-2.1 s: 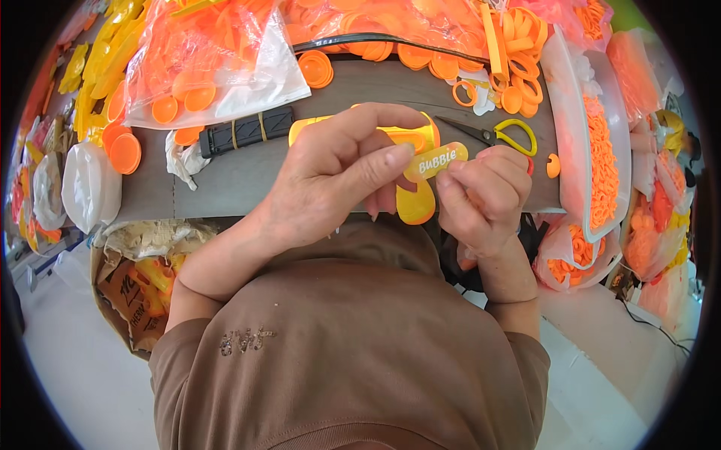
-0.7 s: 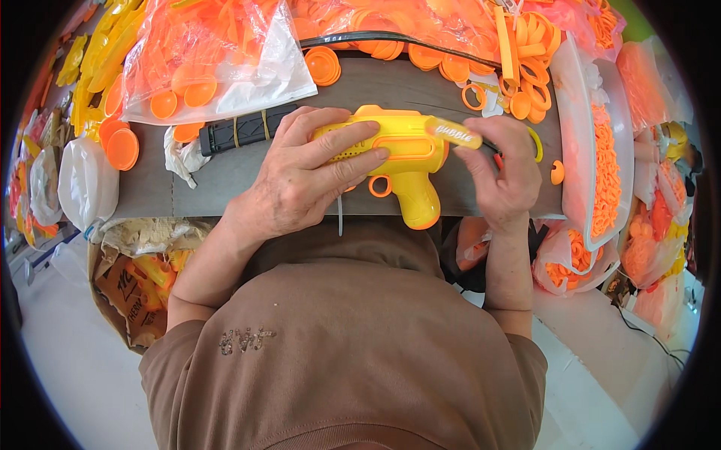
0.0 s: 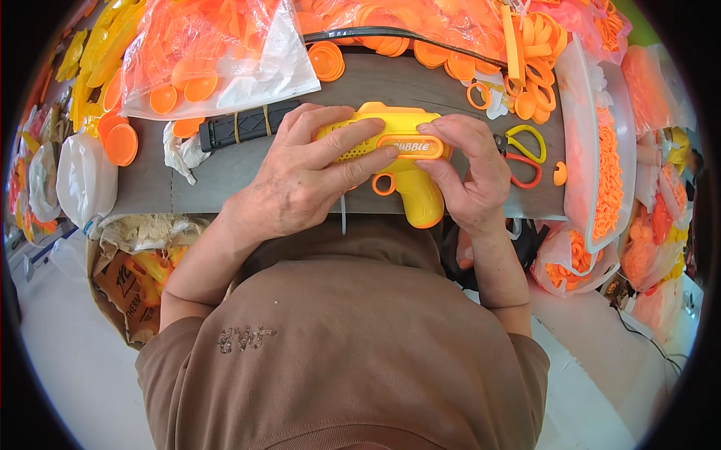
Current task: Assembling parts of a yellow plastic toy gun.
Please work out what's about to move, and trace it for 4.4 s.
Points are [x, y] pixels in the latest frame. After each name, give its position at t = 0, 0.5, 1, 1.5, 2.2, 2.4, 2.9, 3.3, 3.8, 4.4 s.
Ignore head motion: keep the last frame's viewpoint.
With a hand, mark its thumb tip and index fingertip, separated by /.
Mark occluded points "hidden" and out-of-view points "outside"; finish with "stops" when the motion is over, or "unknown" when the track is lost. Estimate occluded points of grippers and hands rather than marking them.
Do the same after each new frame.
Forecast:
assembled yellow toy bubble gun: [394, 146] [397, 142] [391, 147] [391, 157] [301, 233] [252, 249] hidden hidden hidden hidden
yellow toy gun half shell: hidden hidden hidden hidden outside outside outside outside outside [403, 104]
left hand: [349, 179]/[391, 152] [348, 177]/[390, 150] [348, 179]/[388, 153] [364, 187]/[385, 100] [307, 262]/[301, 204] [270, 272]/[248, 215] [166, 285]/[149, 268] [271, 102]/[267, 64] [198, 60]/[192, 27] [357, 101]/[364, 69]
right hand: [422, 158]/[436, 124] [435, 141]/[433, 125] [432, 141]/[437, 125] [435, 136]/[432, 96] [321, 257]/[288, 202] [272, 261]/[224, 220] [312, 203]/[285, 165] outside [241, 133]/[228, 93] outside

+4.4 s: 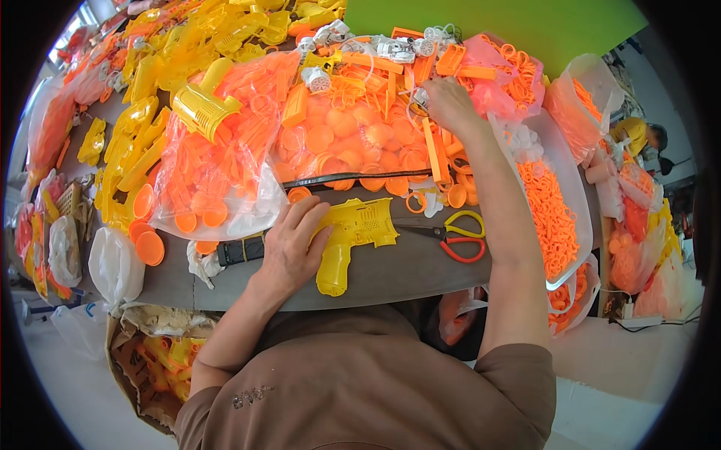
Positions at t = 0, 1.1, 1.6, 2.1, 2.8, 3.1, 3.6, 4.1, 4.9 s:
yellow toy gun half shell: [351, 228] [337, 238] stops
white bubble motor unit with tube: [421, 99] [360, 52] [307, 80] [304, 101] [320, 112] [315, 107] [329, 133] [367, 184] [343, 184]
orange battery compartment: [435, 152] hidden hidden hidden hidden hidden hidden [391, 159] [385, 197]
left hand: [324, 228]/[325, 205] [348, 70]/[343, 40] [315, 95]/[322, 89] [312, 106]/[322, 101] [327, 116]/[336, 112] [321, 113]/[332, 110] [321, 128]/[342, 132] [379, 208]/[373, 191] [349, 198]/[347, 184]
right hand: [431, 98]/[427, 86] [374, 49]/[359, 34] [357, 113]/[362, 75] [326, 143]/[335, 124] [359, 179]/[358, 177] [317, 272]/[317, 246] [351, 181]/[351, 171] [369, 234]/[372, 233] [362, 218]/[364, 217]

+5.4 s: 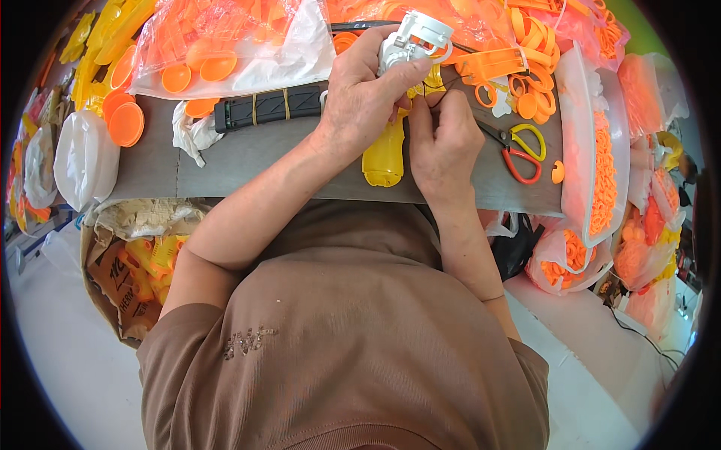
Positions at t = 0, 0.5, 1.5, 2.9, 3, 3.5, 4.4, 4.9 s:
yellow toy gun half shell: [386, 137] [386, 137] [386, 137] [386, 137] [386, 137] [386, 137] [394, 110] [395, 111]
white bubble motor unit with tube: [416, 45] [440, 62] [436, 66] [487, 97] [484, 98] [476, 100] [447, 107] [445, 108]
orange battery compartment: [491, 64] [491, 64] [491, 64] [491, 64] [491, 64] [406, 61] [383, 102] [379, 97]
left hand: [427, 65]/[415, 42] [441, 86]/[430, 54] [434, 90]/[421, 58] [437, 138]/[455, 96] [446, 154]/[468, 116] [383, 60]/[416, 40] [376, 118]/[398, 78] [381, 110]/[388, 78]
right hand: [419, 100]/[429, 108] [422, 103]/[427, 89] [443, 130]/[443, 98] [507, 106]/[499, 83] [510, 105]/[499, 82] [511, 105]/[495, 84] [468, 118]/[469, 100] [463, 120]/[467, 100]

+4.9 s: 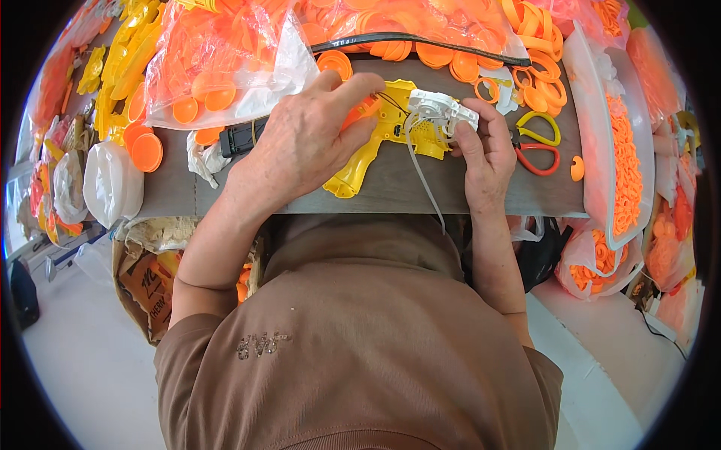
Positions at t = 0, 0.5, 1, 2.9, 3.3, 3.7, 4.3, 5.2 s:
yellow toy gun half shell: [389, 121] [377, 123] [369, 125] [372, 119] [380, 125] [395, 138] [395, 138] [402, 163]
white bubble motor unit with tube: [442, 112] [426, 116] [419, 116] [419, 116] [423, 105] [414, 106] [408, 103] [424, 126]
orange battery compartment: [358, 112] [350, 110] [343, 106] [350, 112] [349, 117] [359, 127] hidden hidden
left hand: [369, 124]/[372, 91] [360, 120]/[356, 78] [352, 116]/[349, 82] [342, 114]/[347, 87] [360, 119]/[362, 94] [386, 120]/[378, 111] [383, 133]/[385, 127] [379, 137]/[412, 104]
right hand: [460, 123]/[464, 101] [436, 134]/[446, 107] [427, 137]/[438, 110] [432, 134]/[440, 106] [443, 113]/[443, 96] [417, 109]/[417, 91] [405, 106]/[411, 78] [398, 131]/[404, 87]

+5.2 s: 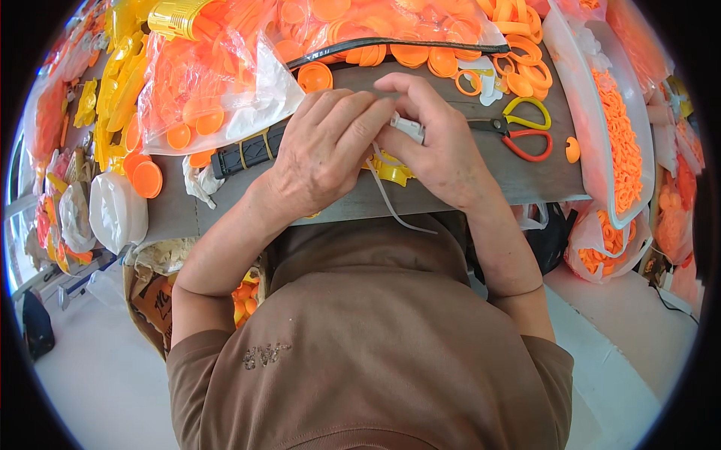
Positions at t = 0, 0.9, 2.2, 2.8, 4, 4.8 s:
yellow toy gun half shell: [389, 166] [374, 119] [349, 104] [396, 111] [355, 101] [355, 101]
white bubble motor unit with tube: [406, 127] [357, 91] [344, 62] [403, 82] [391, 78] [391, 78]
orange battery compartment: hidden [315, 154] [315, 159] [333, 173] [338, 122] [338, 122]
scissors with red and yellow handles: [507, 127] [507, 127] [507, 127] [507, 127] [507, 127] [510, 208]
left hand: [364, 143]/[390, 107] [344, 112]/[337, 66] [326, 100]/[321, 56] [381, 101]/[387, 65] [362, 176]/[366, 144] [392, 246]/[407, 232]
right hand: [381, 135]/[382, 91] [382, 145]/[378, 58] [348, 113]/[371, 24] [404, 130]/[412, 55] [438, 215]/[436, 194] [507, 235]/[506, 183]

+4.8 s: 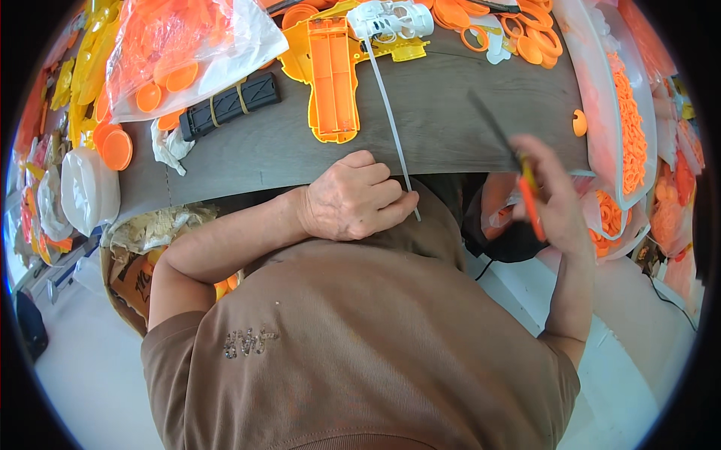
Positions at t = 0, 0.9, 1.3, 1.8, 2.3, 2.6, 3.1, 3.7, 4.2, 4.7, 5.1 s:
scissors with red and yellow handles: [520, 174] [462, 213] [472, 197] [531, 100] stops
translucent threaded plastic cap: hidden hidden hidden hidden hidden hidden hidden hidden [492, 88] [457, 91] [451, 92]
left hand: [385, 212]/[404, 196] [388, 211]/[405, 194] [384, 221]/[404, 211] [85, 196]/[79, 188] [326, 144]/[341, 117] [396, 150]/[416, 137] [410, 113]/[418, 103] [408, 113]/[414, 100] [431, 99]/[433, 89] [419, 94]/[411, 87] [412, 85]/[414, 84]
right hand: [514, 205]/[513, 149] [450, 246]/[451, 193] [472, 222]/[467, 183] [540, 114]/[535, 82] [388, 169]/[398, 158] [416, 154]/[433, 148] [615, 55]/[615, 55] [621, 50]/[620, 49] [498, 78]/[484, 65] [461, 84]/[442, 67] [451, 80]/[442, 64]

